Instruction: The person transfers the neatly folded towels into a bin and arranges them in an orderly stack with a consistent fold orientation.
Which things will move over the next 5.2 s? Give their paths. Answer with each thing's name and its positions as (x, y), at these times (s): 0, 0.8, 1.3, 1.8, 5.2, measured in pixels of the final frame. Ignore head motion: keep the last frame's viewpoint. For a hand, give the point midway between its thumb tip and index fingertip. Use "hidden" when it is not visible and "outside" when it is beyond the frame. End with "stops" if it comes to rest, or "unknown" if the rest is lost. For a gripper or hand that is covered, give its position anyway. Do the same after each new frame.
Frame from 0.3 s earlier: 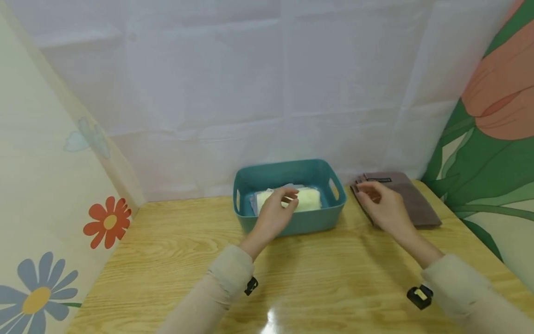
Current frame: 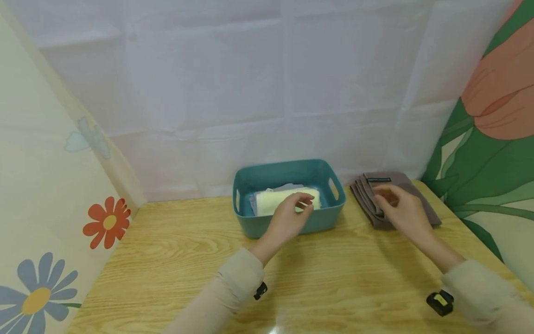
folded brown towel: (397, 197) (397, 197) (397, 197) (397, 197) (406, 234)
left hand: (318, 203) (342, 232) (347, 241) (367, 232) (381, 237)
right hand: (381, 194) (412, 210) (426, 216) (443, 213) unknown

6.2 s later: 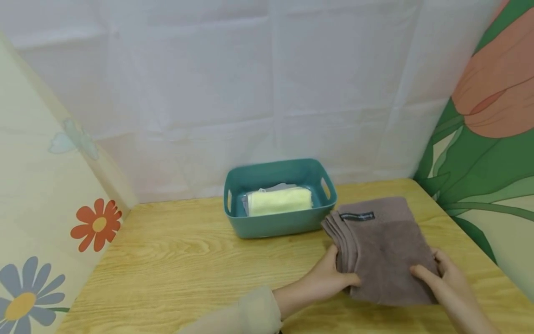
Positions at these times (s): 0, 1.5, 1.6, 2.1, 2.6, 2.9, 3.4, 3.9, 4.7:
folded brown towel: (383, 250) (341, 269) (336, 270) (317, 271) (306, 268) (304, 264) (304, 255) (300, 242) (296, 222)
left hand: (359, 260) (317, 283) (312, 284) (293, 283) (283, 279) (280, 277) (279, 273) (275, 258) (271, 237)

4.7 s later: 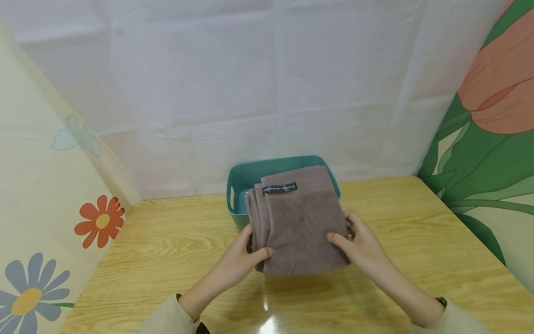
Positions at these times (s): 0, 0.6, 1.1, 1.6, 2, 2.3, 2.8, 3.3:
folded brown towel: (299, 220) (296, 209) (293, 198) (289, 186) (286, 180) (283, 174) stops
left hand: (274, 235) (273, 226) (272, 216) (269, 204) (266, 198) (263, 191) stops
right hand: (335, 228) (331, 214) (327, 202) (323, 189) (319, 183) (315, 178) (311, 175) (309, 178)

